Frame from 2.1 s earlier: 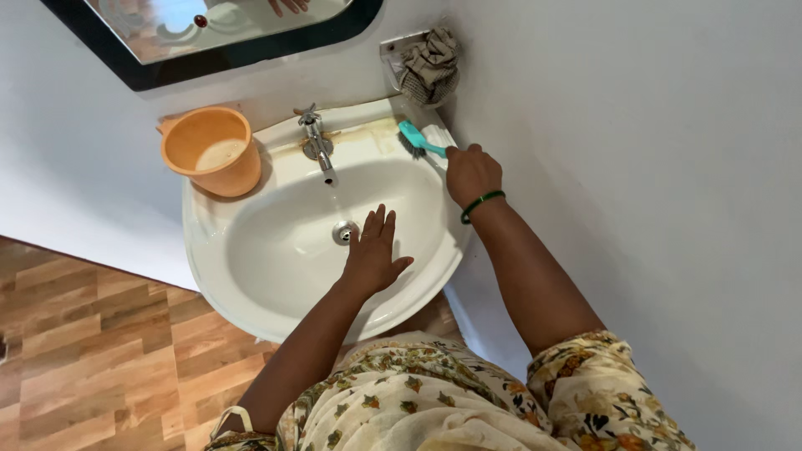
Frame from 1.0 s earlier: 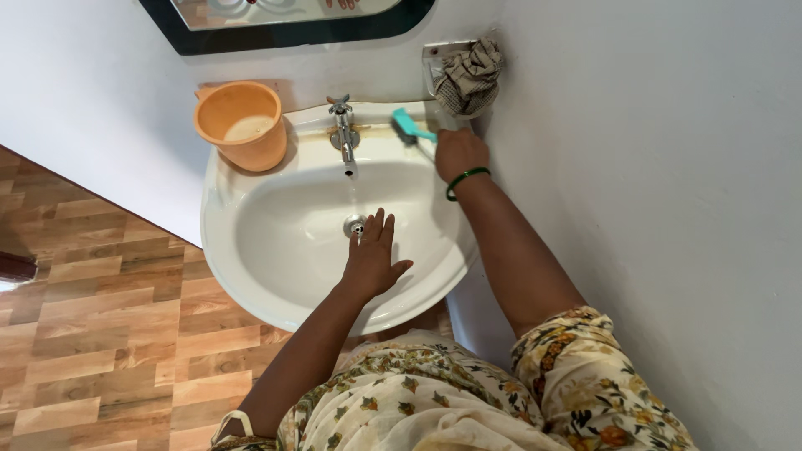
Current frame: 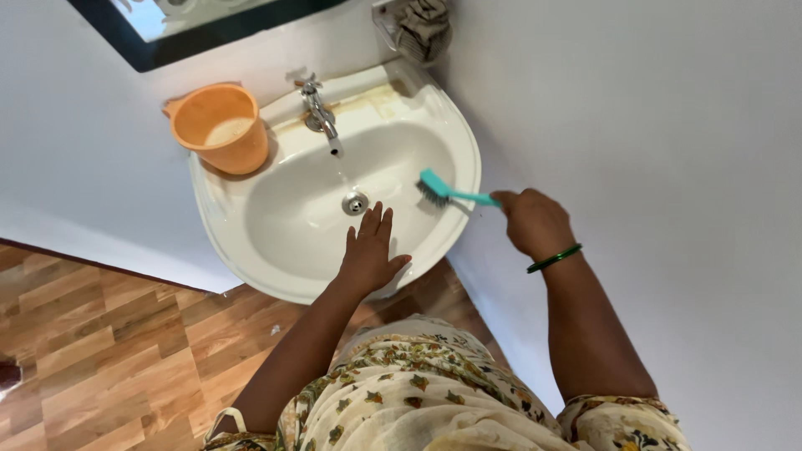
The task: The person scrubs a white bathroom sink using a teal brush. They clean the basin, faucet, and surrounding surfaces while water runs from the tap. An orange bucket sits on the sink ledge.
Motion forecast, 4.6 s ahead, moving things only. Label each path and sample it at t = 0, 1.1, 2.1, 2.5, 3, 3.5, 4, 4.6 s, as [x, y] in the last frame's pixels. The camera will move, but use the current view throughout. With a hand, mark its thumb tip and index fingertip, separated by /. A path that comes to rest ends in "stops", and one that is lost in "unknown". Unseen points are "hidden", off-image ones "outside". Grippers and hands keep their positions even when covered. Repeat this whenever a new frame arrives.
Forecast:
teal scrub brush: [456, 194] [489, 144] [422, 104] [353, 120] [412, 93] [356, 117] [359, 133] [315, 185]
left hand: [407, 260]/[387, 210] [435, 246]/[412, 198] [427, 236]/[397, 196] [402, 239]/[368, 200] [393, 240]/[362, 196] [375, 250]/[344, 207] [366, 258]/[336, 214] [366, 270]/[337, 212]
right hand: [510, 208]/[495, 197] [522, 173]/[519, 161] [456, 125]/[449, 113] [393, 132]/[383, 126] [439, 105]/[436, 103] [392, 134]/[387, 125] [399, 157]/[392, 143] [344, 208]/[342, 192]

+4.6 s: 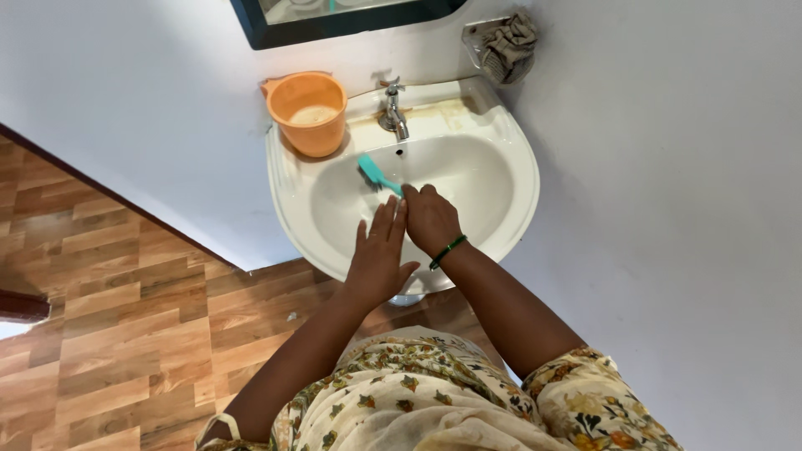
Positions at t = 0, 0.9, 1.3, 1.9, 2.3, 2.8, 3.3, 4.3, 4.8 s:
teal scrub brush: [382, 179] [376, 139] [375, 133] [388, 135] [366, 161] [336, 184] [311, 200] [299, 189] [297, 198]
left hand: [415, 267]/[400, 207] [430, 186]/[425, 138] [428, 187]/[422, 136] [442, 190]/[434, 139] [429, 223]/[421, 173] [401, 250]/[393, 199] [374, 274]/[370, 223] [342, 276]/[331, 226] [345, 278]/[342, 231]
right hand: [405, 205]/[405, 190] [394, 157]/[393, 157] [393, 166]/[396, 154] [401, 165]/[401, 152] [388, 196]/[385, 175] [360, 216]/[359, 197] [337, 235]/[336, 213] [319, 245]/[319, 210] [318, 253]/[321, 218]

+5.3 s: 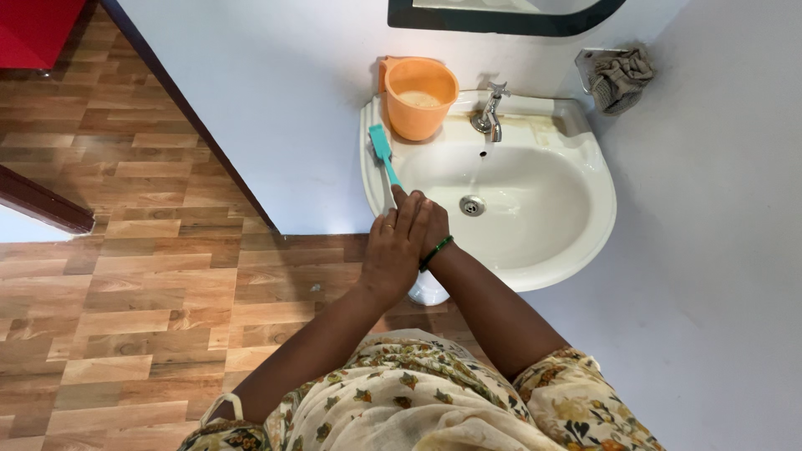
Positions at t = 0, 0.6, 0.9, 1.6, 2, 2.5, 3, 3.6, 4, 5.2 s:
teal scrub brush: [385, 158] [380, 166] [380, 173] [412, 215] [468, 245] [541, 278] [475, 289] [523, 296] [479, 286] [411, 221]
left hand: [414, 248]/[424, 200] [414, 255]/[422, 204] [417, 264]/[424, 213] [477, 302]/[495, 245] [545, 322]/[562, 266] [629, 355]/[657, 306] [573, 355]/[586, 299] [628, 363]/[657, 319] [570, 355]/[590, 305] [408, 253]/[393, 237]
right hand: [390, 216]/[398, 183] [387, 224]/[395, 191] [390, 232]/[397, 197] [441, 262]/[439, 233] [495, 282]/[493, 257] [571, 310]/[567, 281] [516, 312]/[502, 290] [566, 316]/[560, 297] [516, 312]/[507, 287] [404, 265]/[406, 237]

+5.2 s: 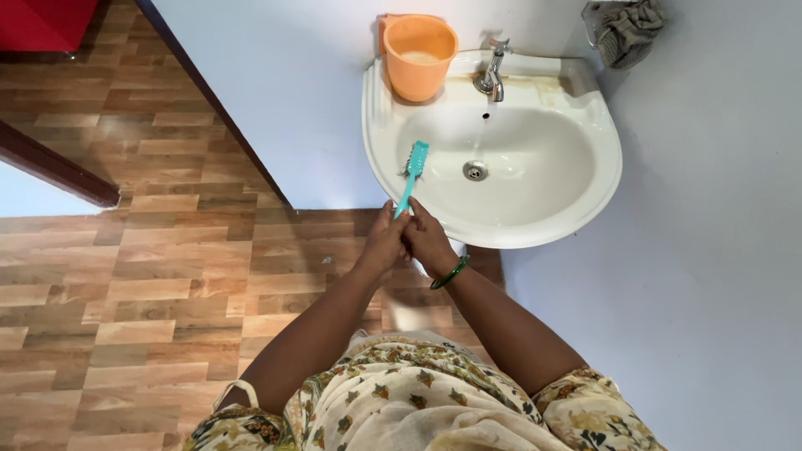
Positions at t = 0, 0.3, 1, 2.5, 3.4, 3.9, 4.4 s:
teal scrub brush: [411, 180] [392, 183] [384, 140] [368, 123] [368, 82] [365, 68] [361, 68]
left hand: [407, 211]/[394, 198] [400, 222]/[387, 202] [392, 179]/[377, 162] [371, 157]/[379, 154] [363, 165]/[365, 99] [360, 138]/[357, 79] [356, 128]/[356, 77]
right hand: [403, 223]/[407, 197] [392, 232]/[390, 205] [386, 185]/[387, 164] [364, 166]/[391, 146] [368, 117]/[379, 118] [360, 98]/[373, 103] [357, 105]/[370, 103]

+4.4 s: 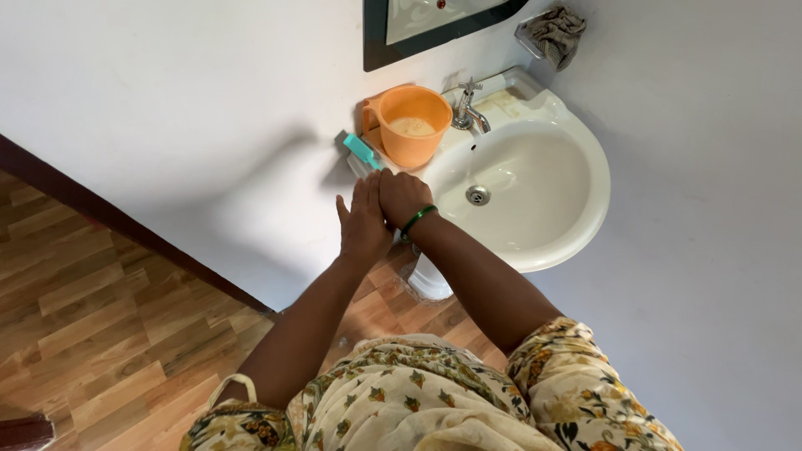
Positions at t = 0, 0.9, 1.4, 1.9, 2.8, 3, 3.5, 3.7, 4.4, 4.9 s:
teal scrub brush: [368, 158] [409, 190] [389, 193] [386, 203] [363, 169] [361, 167] [355, 170] [360, 174] [366, 184] [370, 196]
left hand: [394, 216]/[375, 170] [436, 254]/[428, 212] [418, 254]/[409, 216] [411, 265]/[404, 227] [387, 232]/[378, 198] [375, 235]/[373, 201] [344, 236]/[356, 203] [347, 239]/[361, 206] [357, 255]/[372, 224] [359, 269]/[373, 238]
right hand: [381, 194]/[390, 186] [432, 228]/[436, 214] [411, 228]/[415, 212] [406, 246]/[413, 231] [377, 213]/[384, 204] [370, 211]/[377, 202] [350, 206]/[359, 202] [355, 213]/[365, 207] [363, 229]/[372, 217] [364, 247]/[378, 225]

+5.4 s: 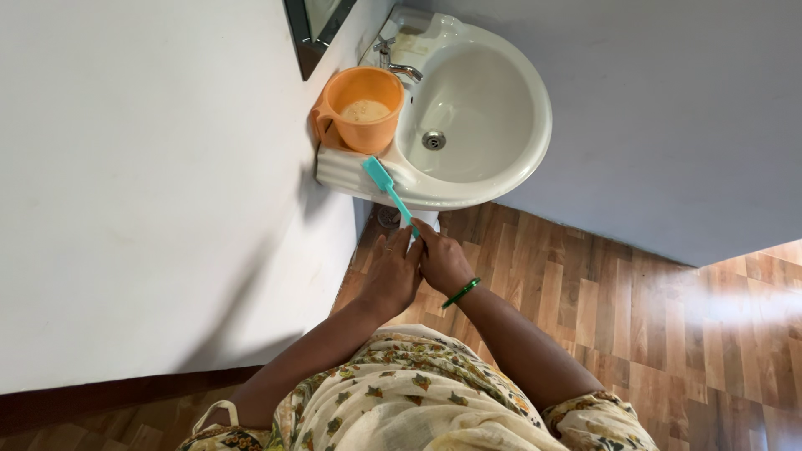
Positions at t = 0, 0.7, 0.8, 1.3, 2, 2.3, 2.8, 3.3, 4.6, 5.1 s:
teal scrub brush: [393, 195] [402, 196] [415, 206] [427, 206] [427, 194] [447, 199] [422, 194] [442, 207] [466, 215] [454, 198]
left hand: [419, 268]/[419, 235] [383, 229]/[364, 191] [380, 235]/[359, 195] [385, 236]/[363, 195] [384, 234]/[361, 193] [378, 233]/[356, 192] [373, 238]/[351, 197] stops
right hand: [420, 242]/[414, 219] [422, 241]/[423, 214] [433, 248]/[433, 219] [448, 247]/[449, 219] [445, 230]/[446, 204] [469, 235]/[470, 215] [443, 227]/[444, 202] [471, 239]/[471, 219] [500, 245]/[498, 228] [476, 229]/[481, 214]

